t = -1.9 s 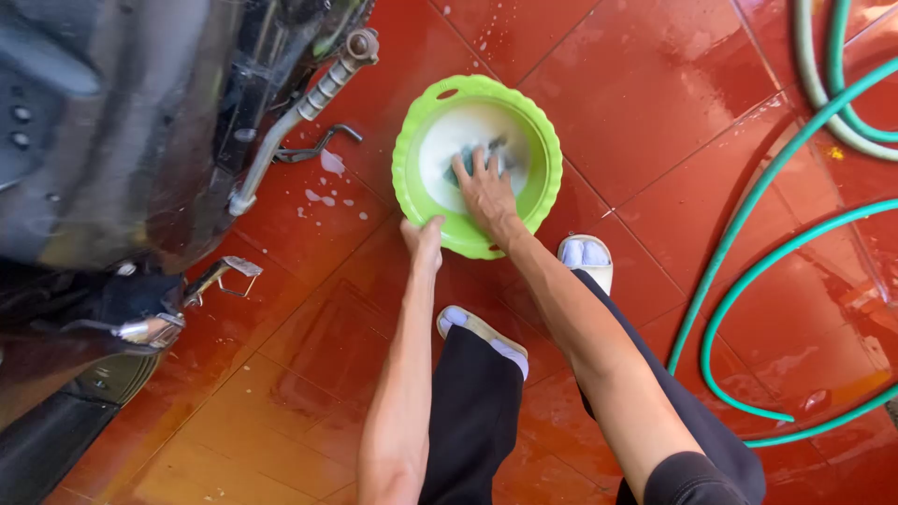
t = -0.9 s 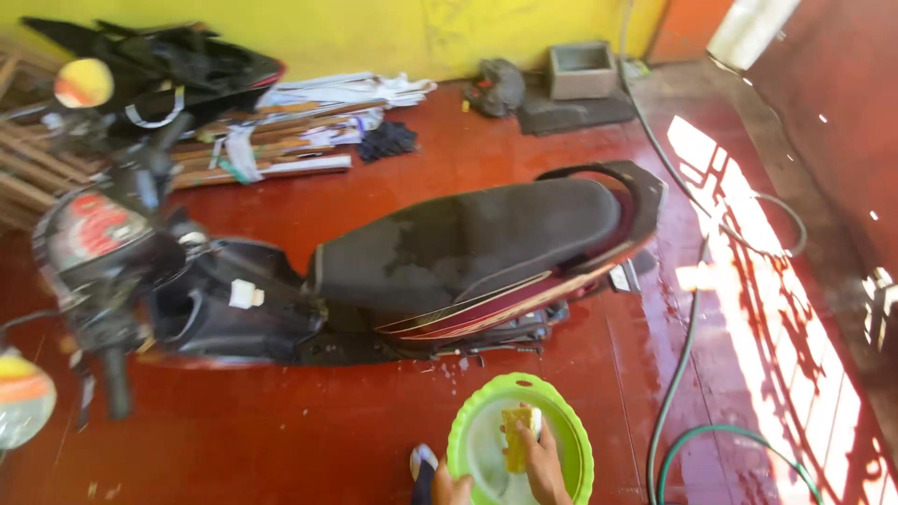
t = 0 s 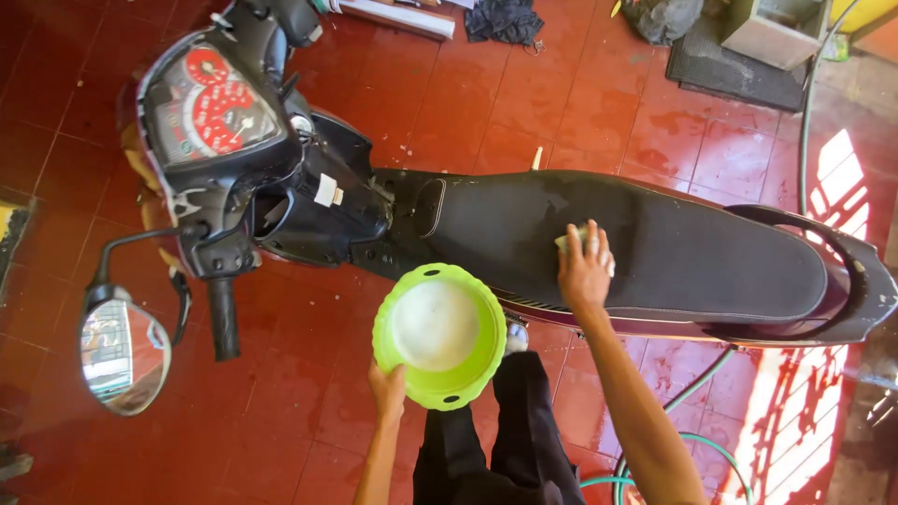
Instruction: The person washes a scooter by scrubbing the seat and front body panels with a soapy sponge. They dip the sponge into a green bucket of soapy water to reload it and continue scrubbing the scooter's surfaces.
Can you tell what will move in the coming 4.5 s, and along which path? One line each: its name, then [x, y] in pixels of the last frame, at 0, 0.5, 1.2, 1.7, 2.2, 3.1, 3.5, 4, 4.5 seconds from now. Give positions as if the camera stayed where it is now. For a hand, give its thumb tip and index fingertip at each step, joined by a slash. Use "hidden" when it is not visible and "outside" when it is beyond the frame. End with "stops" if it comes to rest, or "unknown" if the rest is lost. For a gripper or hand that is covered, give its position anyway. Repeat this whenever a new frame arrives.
green plastic basin: [439, 337] [439, 335] [459, 348] [473, 335] [489, 328] [461, 337] [439, 322] [417, 337] [419, 336]
yellow and green sponge: [575, 244] [539, 230] [501, 247] [640, 262] [485, 311] [459, 219] [447, 173] [523, 225] [483, 229]
left hand: [401, 368]/[395, 344] [409, 369]/[398, 355] [429, 390]/[419, 375] [454, 377]/[428, 364] [465, 370]/[433, 349] [449, 380]/[443, 373] [440, 354]/[431, 348] [435, 359]/[432, 361] [438, 353]/[435, 355]
right hand: [561, 252]/[571, 227] [528, 247]/[517, 222] [498, 265]/[477, 245] [623, 268]/[624, 245] [478, 326]/[457, 313] [461, 229]/[447, 211] [443, 176]/[447, 167] [539, 244]/[508, 238] [495, 238]/[472, 196]

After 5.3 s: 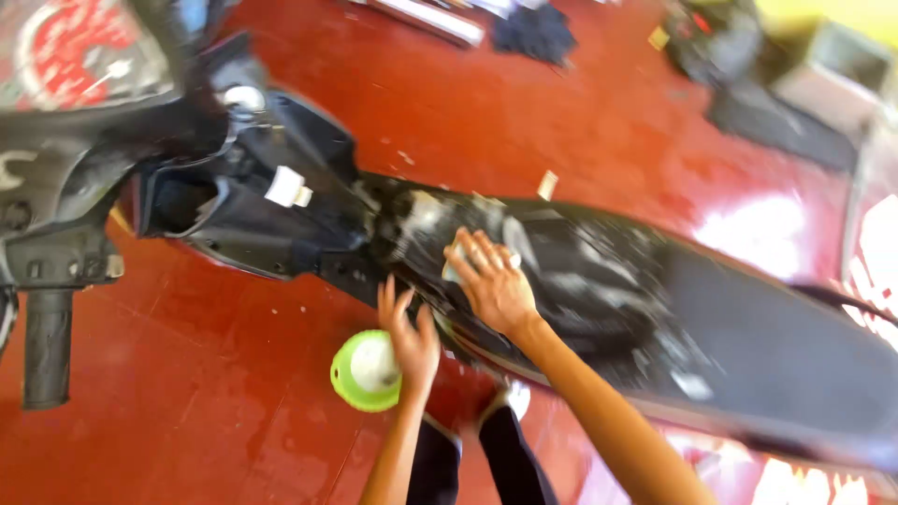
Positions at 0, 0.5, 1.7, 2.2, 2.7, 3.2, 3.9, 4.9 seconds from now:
yellow and green sponge: [474, 262] [799, 349] [750, 327] [816, 343] [677, 251] [508, 200] [445, 197] [593, 288]
left hand: [426, 307]/[415, 290] [646, 335]/[637, 289] [643, 342]/[631, 282] [763, 368]/[806, 337] [725, 272]/[730, 256] [545, 201]/[527, 209] [466, 194]/[460, 196] [618, 315]/[627, 280]
right hand: [466, 282]/[447, 249] [750, 327]/[805, 311] [733, 335]/[746, 302] [817, 384]/[881, 345] [788, 367]/[846, 359] [768, 363]/[819, 350] [764, 359]/[817, 345] [640, 345]/[670, 319]

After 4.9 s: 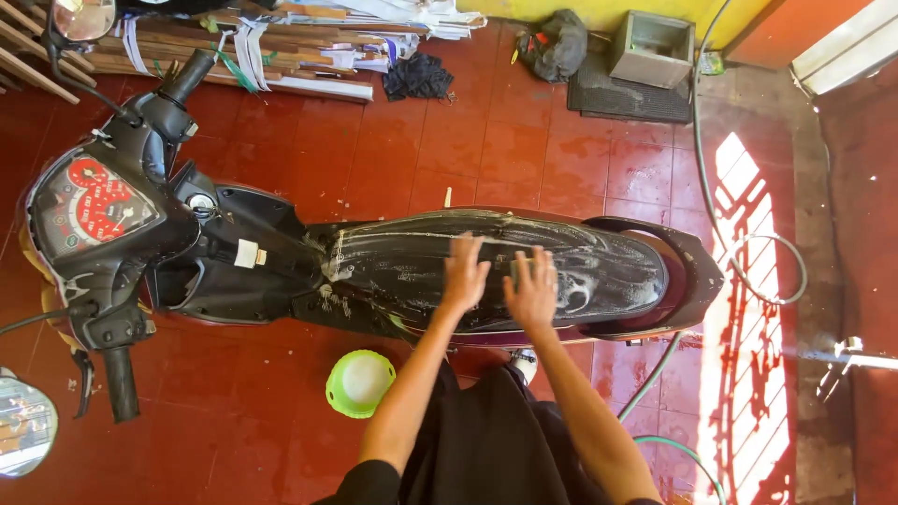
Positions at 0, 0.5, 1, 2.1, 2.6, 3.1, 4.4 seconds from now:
yellow and green sponge: [464, 250] [587, 271] [623, 294] [535, 266] [623, 260] [519, 282] [584, 293]
left hand: [488, 262]/[484, 237] [440, 277]/[414, 256] [445, 274]/[413, 254] [490, 289]/[466, 266] [493, 293]/[472, 269] [504, 286]/[498, 267] [600, 294]/[597, 275]
right hand: [508, 277]/[518, 252] [575, 273]/[575, 254] [610, 285]/[642, 289] [519, 275]/[519, 252] [605, 257]/[623, 236] [518, 302]/[506, 277] [616, 260]/[610, 235]

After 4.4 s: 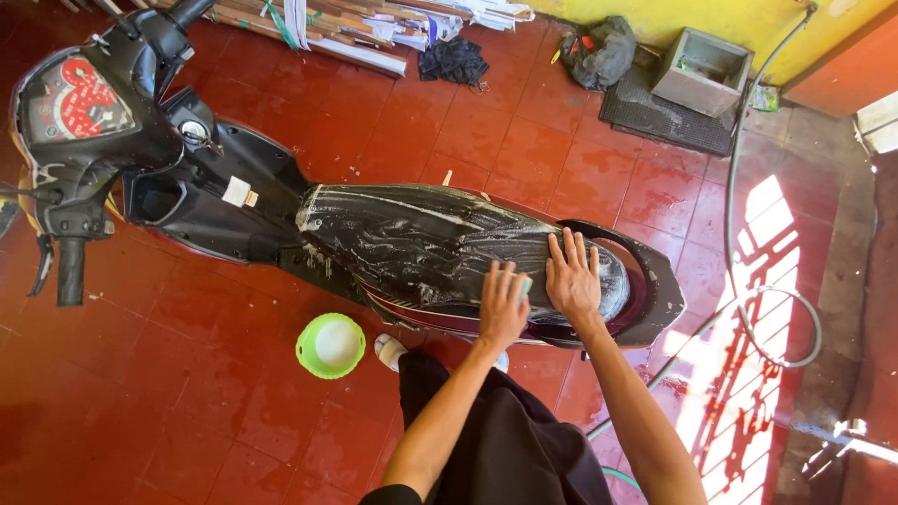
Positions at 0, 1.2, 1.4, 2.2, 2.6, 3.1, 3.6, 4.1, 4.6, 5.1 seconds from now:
yellow and green sponge: [512, 286] [390, 273] [363, 257] [314, 199] [410, 218] [421, 235] [560, 256] [494, 252] [577, 242] [565, 264]
left hand: [528, 292]/[528, 272] [395, 266]/[376, 271] [373, 249]/[351, 250] [328, 198]/[313, 181] [431, 219]/[427, 195] [363, 227]/[349, 203] [443, 259]/[433, 233] [442, 262]/[435, 236] [464, 275]/[445, 247] [468, 272]/[439, 240]
right hand: [550, 262]/[551, 235] [542, 250]/[542, 223] [539, 246]/[539, 219] [533, 233]/[547, 211] [437, 235]/[449, 208] [406, 252]/[395, 221] [540, 261]/[561, 235] [482, 269]/[480, 239] [556, 251]/[570, 224] [546, 279]/[556, 250]

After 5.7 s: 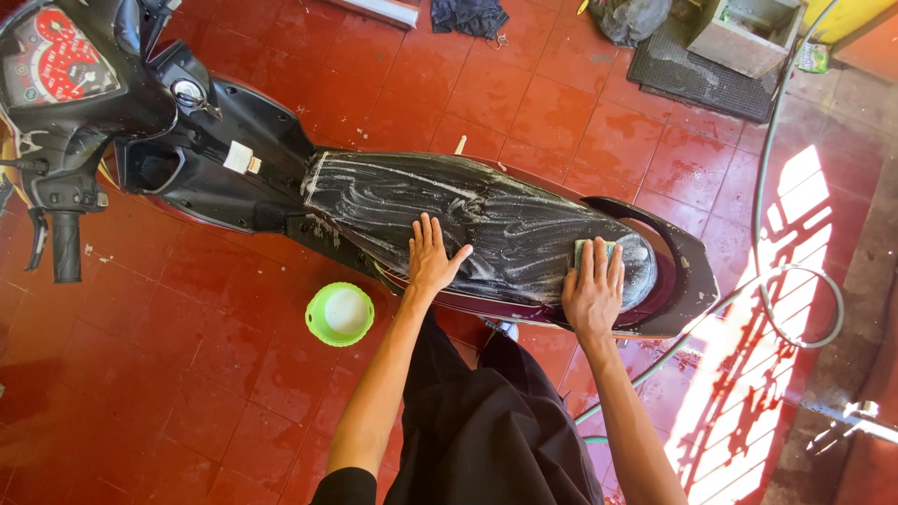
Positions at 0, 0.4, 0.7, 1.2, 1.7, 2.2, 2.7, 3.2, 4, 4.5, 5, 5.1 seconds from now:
yellow and green sponge: [593, 258] [567, 242] [630, 263] [544, 239] [512, 243] [505, 213] [547, 237] [552, 242] [628, 262] [587, 221] [597, 251] [596, 254]
left hand: [471, 246]/[436, 220] [515, 274]/[500, 238] [506, 271]/[496, 237] [405, 241]/[378, 216] [379, 215]/[350, 189] [384, 211]/[352, 185] [389, 212]/[355, 183] [501, 232]/[492, 195] [548, 242]/[537, 207] [538, 242]/[532, 213] [497, 241]/[482, 211] [501, 241]/[486, 210]
right hand: [573, 272]/[588, 241] [549, 254]/[558, 224] [615, 280]/[618, 244] [522, 247]/[535, 220] [504, 261]/[495, 233] [489, 221]/[503, 193] [532, 256]/[539, 219] [532, 247]/[547, 221] [613, 258]/[638, 242] [574, 221]/[582, 195] [582, 265]/[590, 236] [582, 265]/[589, 236]

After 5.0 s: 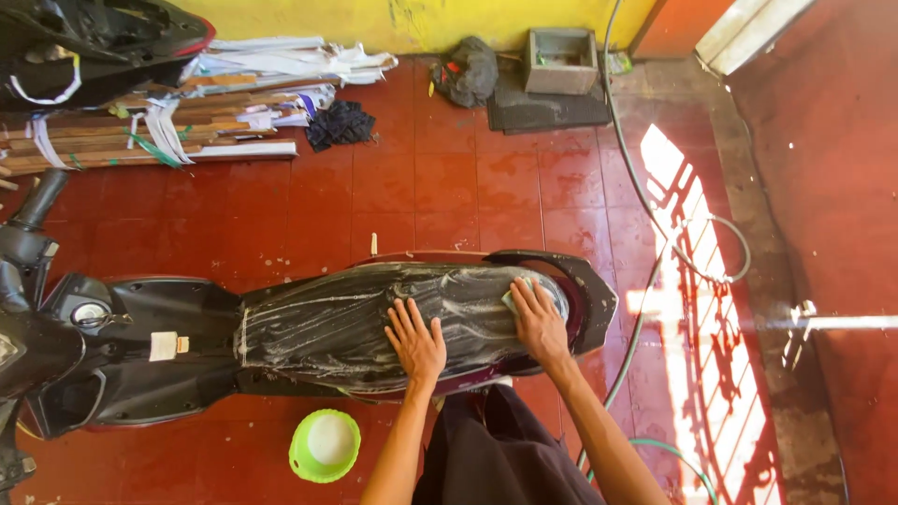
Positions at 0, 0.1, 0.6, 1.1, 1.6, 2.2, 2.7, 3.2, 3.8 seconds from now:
yellow and green sponge: [522, 295] [523, 297] [479, 316] [474, 305] [504, 259] [527, 270] [476, 257] [369, 256] [464, 293]
left hand: [437, 319]/[411, 299] [440, 318]/[415, 296] [441, 313]/[420, 289] [432, 309]/[416, 288] [464, 304]/[431, 298] [475, 294]/[450, 286] [450, 292]/[417, 288] [366, 292]/[337, 286] [337, 301]/[307, 297]
right hand: [516, 312]/[511, 285] [516, 311]/[510, 284] [479, 320]/[465, 307] [460, 317]/[452, 295] [494, 269]/[490, 244] [526, 288]/[507, 266] [473, 268]/[464, 246] [363, 264]/[366, 254] [463, 308]/[455, 278]

